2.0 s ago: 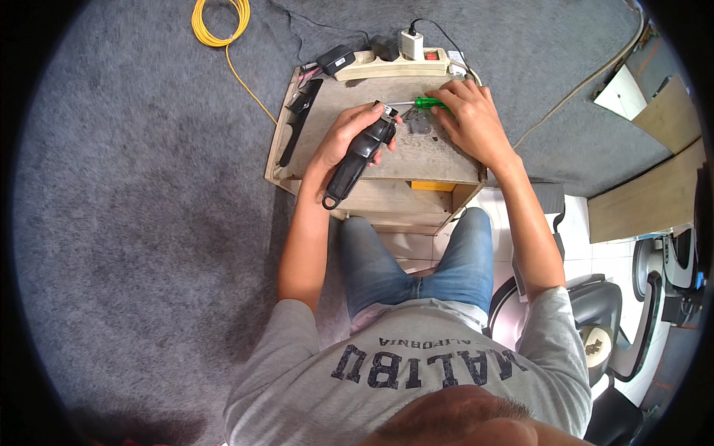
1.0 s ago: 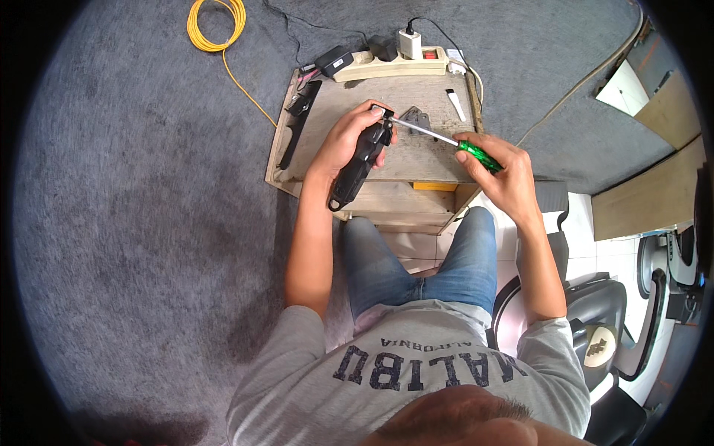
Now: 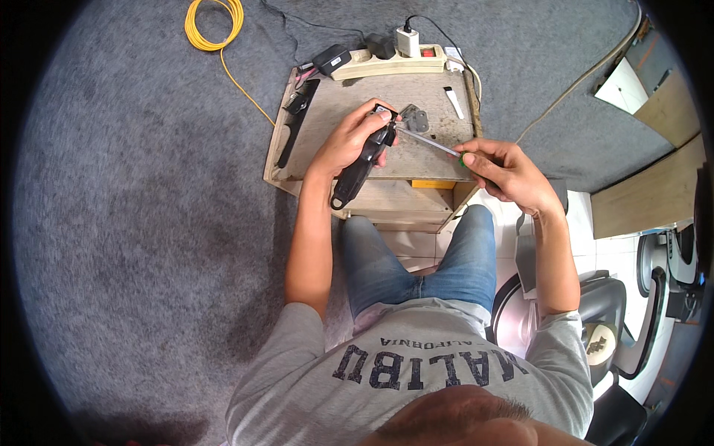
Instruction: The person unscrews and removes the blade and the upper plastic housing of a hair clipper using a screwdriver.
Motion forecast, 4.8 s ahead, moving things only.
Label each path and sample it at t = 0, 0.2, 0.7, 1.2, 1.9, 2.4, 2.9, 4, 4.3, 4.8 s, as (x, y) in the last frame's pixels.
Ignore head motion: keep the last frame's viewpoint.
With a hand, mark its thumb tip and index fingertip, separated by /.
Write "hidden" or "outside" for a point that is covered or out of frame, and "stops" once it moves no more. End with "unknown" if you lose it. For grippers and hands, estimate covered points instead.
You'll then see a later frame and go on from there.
right hand: (463, 157)/(454, 169) (458, 163)/(452, 153) (457, 170)/(460, 163) (459, 161)/(467, 155) (460, 161)/(472, 153) (458, 160)/(476, 151) (462, 157)/(475, 144) stops

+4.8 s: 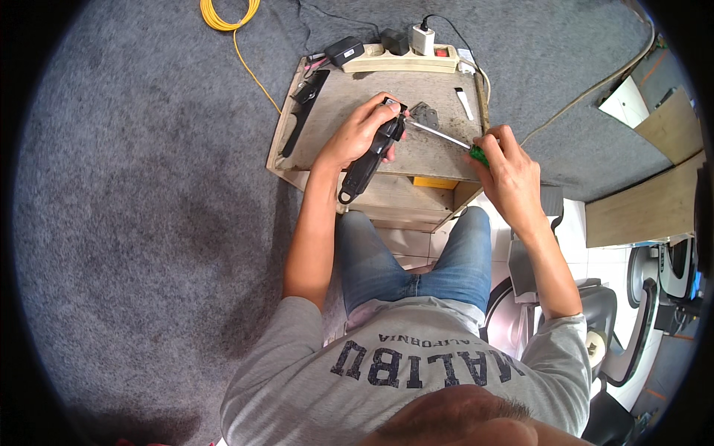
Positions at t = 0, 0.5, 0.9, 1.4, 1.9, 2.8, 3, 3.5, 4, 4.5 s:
right hand: (470, 160)/(482, 147) (466, 164)/(484, 154) (472, 158)/(484, 145) (465, 164)/(474, 164) (467, 158)/(478, 150) (472, 161)/(486, 152) (467, 162)/(481, 148) (468, 160)/(482, 148) (466, 158)/(482, 152) (473, 153)/(485, 139)

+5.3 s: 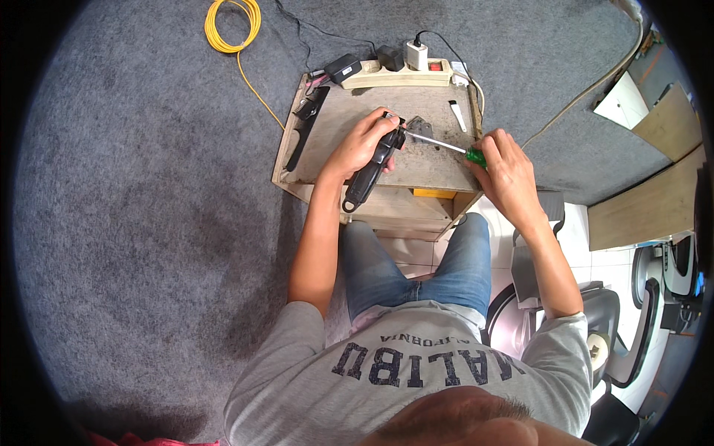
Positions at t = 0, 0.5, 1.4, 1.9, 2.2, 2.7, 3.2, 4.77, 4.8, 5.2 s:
green-handled screwdriver: (466, 153) (471, 148) (428, 127) (426, 127) (426, 124) (425, 128) stops
right hand: (473, 163)/(478, 143) (466, 156)/(476, 144) (412, 135)/(420, 135) (413, 136)/(420, 135) (411, 133)/(418, 129) (409, 135)/(418, 135) (407, 136)/(413, 134) (410, 135)/(416, 128) (409, 135)/(415, 129) (410, 140)/(418, 136)

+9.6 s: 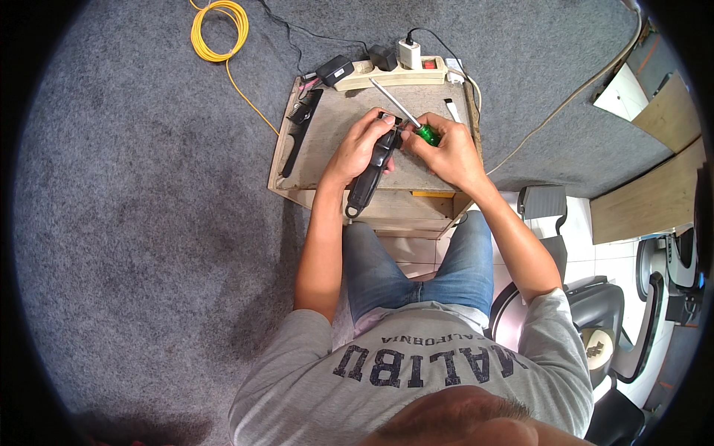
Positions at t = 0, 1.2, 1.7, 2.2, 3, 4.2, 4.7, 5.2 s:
green-handled screwdriver: (421, 128) (420, 128) (420, 128) (420, 127) (419, 129) (427, 118) (422, 110) (416, 121)
left hand: (389, 119)/(400, 127) (391, 118)/(396, 130) (390, 119)/(400, 127) (392, 121)/(400, 128) (391, 119)/(399, 126) (364, 116)/(392, 116) (372, 118)/(396, 114) (368, 112)/(383, 107)
right hand: (405, 138)/(411, 137) (405, 139)/(411, 136) (406, 138)/(412, 136) (405, 139)/(413, 138) (404, 139)/(412, 138) (407, 124)/(411, 114) (403, 116)/(411, 114) (396, 136)/(405, 120)

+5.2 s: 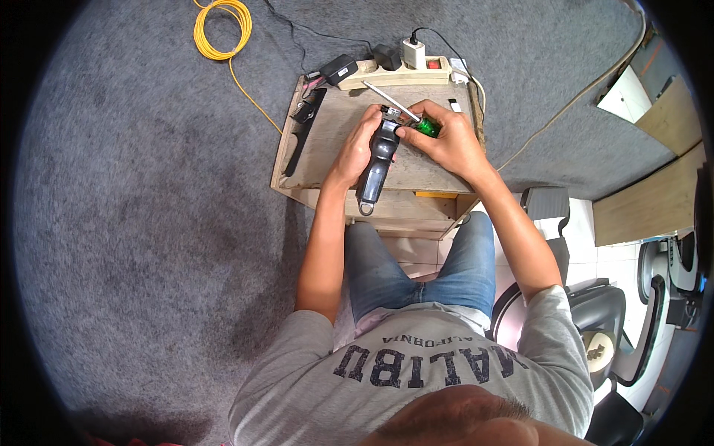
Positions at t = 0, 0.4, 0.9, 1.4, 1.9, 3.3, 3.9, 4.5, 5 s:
green-handled screwdriver: (419, 122) (415, 122) (421, 117) (424, 115) (427, 112) (421, 114) (417, 123) (400, 125) (417, 127)
left hand: (372, 112)/(387, 107) (379, 108)/(396, 119) (372, 108)/(392, 119) (369, 106)/(393, 114) (382, 112)/(403, 116) (385, 114)/(402, 122) (391, 119)/(405, 125) (389, 120)/(406, 119) (391, 119)/(402, 119)
right hand: (400, 136)/(409, 120) (397, 139)/(406, 122) (401, 133)/(409, 127) (408, 126)/(421, 114) (406, 121)/(407, 119) (406, 119)/(412, 116) (411, 135)/(415, 122) stops

